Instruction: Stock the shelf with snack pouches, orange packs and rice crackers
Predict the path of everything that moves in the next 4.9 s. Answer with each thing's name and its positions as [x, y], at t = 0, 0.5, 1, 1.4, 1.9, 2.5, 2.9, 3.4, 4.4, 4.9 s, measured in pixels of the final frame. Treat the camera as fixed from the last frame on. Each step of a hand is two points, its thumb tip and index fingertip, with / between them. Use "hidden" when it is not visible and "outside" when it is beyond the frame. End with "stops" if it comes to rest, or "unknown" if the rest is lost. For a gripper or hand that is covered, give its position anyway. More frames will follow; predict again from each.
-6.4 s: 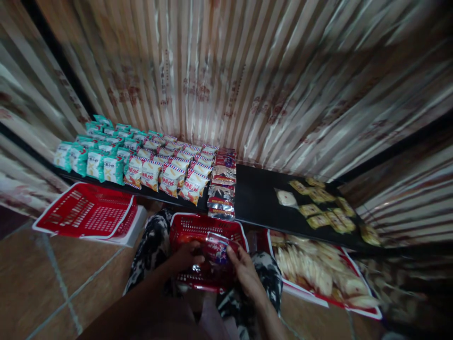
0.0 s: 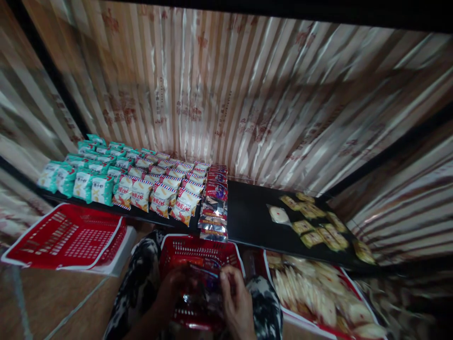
red and silver snack pouch: [203, 294] [229, 287] [238, 261] [231, 210] [225, 192] [220, 188] [218, 190] [216, 190] [217, 187] [217, 182]
left hand: [188, 275]/[193, 278] [220, 294]/[215, 301] [229, 264]/[230, 265] [215, 239]/[219, 221] [209, 224]/[215, 210] [215, 221]/[220, 206] [217, 221]/[221, 207] [220, 224]/[221, 209] [214, 225]/[221, 214] [214, 227]/[221, 217]
right hand: [225, 275]/[220, 276] [251, 262]/[251, 257] [248, 254]/[245, 251] [237, 205]/[238, 207] [230, 184]/[231, 189] [225, 183]/[232, 180] [222, 186]/[227, 179] [216, 189]/[220, 184] [213, 189]/[218, 182] [211, 187]/[214, 180]

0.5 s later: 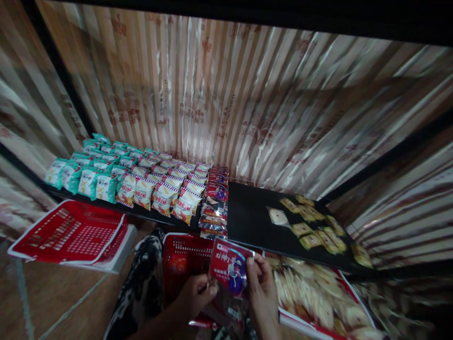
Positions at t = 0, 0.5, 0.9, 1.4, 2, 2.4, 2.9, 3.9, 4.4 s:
red and silver snack pouch: [228, 283] [237, 259] [231, 210] [225, 192] [221, 189] [219, 190] [217, 190] [217, 188] [217, 182]
left hand: [219, 289]/[214, 296] [228, 261]/[229, 262] [215, 237]/[220, 220] [209, 223]/[215, 209] [216, 220]/[221, 206] [217, 220]/[221, 207] [220, 224]/[221, 208] [214, 224]/[221, 214] [214, 226]/[221, 217]
right hand: [250, 260]/[249, 256] [246, 252]/[244, 250] [237, 205]/[238, 207] [230, 185]/[232, 189] [226, 183]/[232, 181] [223, 186]/[228, 180] [216, 189]/[220, 184] [214, 190]/[219, 182] [212, 187]/[215, 180]

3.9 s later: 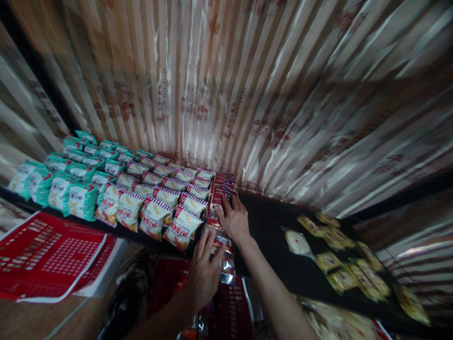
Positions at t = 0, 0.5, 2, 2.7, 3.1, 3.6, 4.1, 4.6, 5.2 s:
red and silver snack pouch: [222, 205] [222, 198] [220, 194] [220, 194] [220, 194] [220, 194] [220, 194] [220, 194] hidden
red and silver snack pouch: hidden hidden hidden hidden outside outside [262, 283] [242, 194] [227, 183]
right hand: [217, 208]/[224, 197] [215, 204]/[219, 194] outside outside outside outside [279, 287]/[272, 271] [246, 189]/[248, 189] [234, 179]/[240, 172]

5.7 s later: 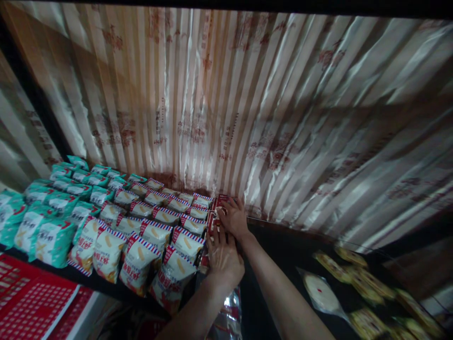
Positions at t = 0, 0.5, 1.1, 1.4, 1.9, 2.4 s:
left hand: [236, 252]/[230, 233] [247, 271]/[233, 244] [245, 273]/[234, 248] [243, 275]/[235, 249] [241, 274]/[233, 248] [242, 271]/[232, 248]
right hand: [220, 210]/[222, 204] [215, 215]/[217, 208] [212, 212]/[216, 208] stops

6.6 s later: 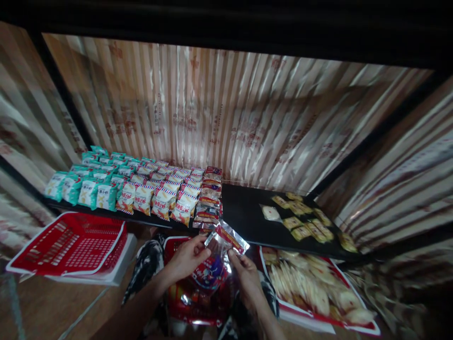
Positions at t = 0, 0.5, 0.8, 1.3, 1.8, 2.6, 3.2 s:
red and silver snack pouch: [218, 254] [224, 252] [224, 255] [220, 256] [222, 249] [220, 185] [218, 190]
left hand: [208, 251]/[209, 241] [209, 256]/[209, 252] [210, 241]/[210, 240] [205, 223]/[211, 220] [219, 229]/[208, 215] [218, 208]/[221, 196] [215, 209]/[219, 198]
right hand: [230, 252]/[226, 254] [238, 249]/[236, 248] [244, 271]/[237, 260] [229, 274]/[226, 267] [241, 240]/[236, 235] [226, 175]/[228, 178] [224, 180]/[227, 181]

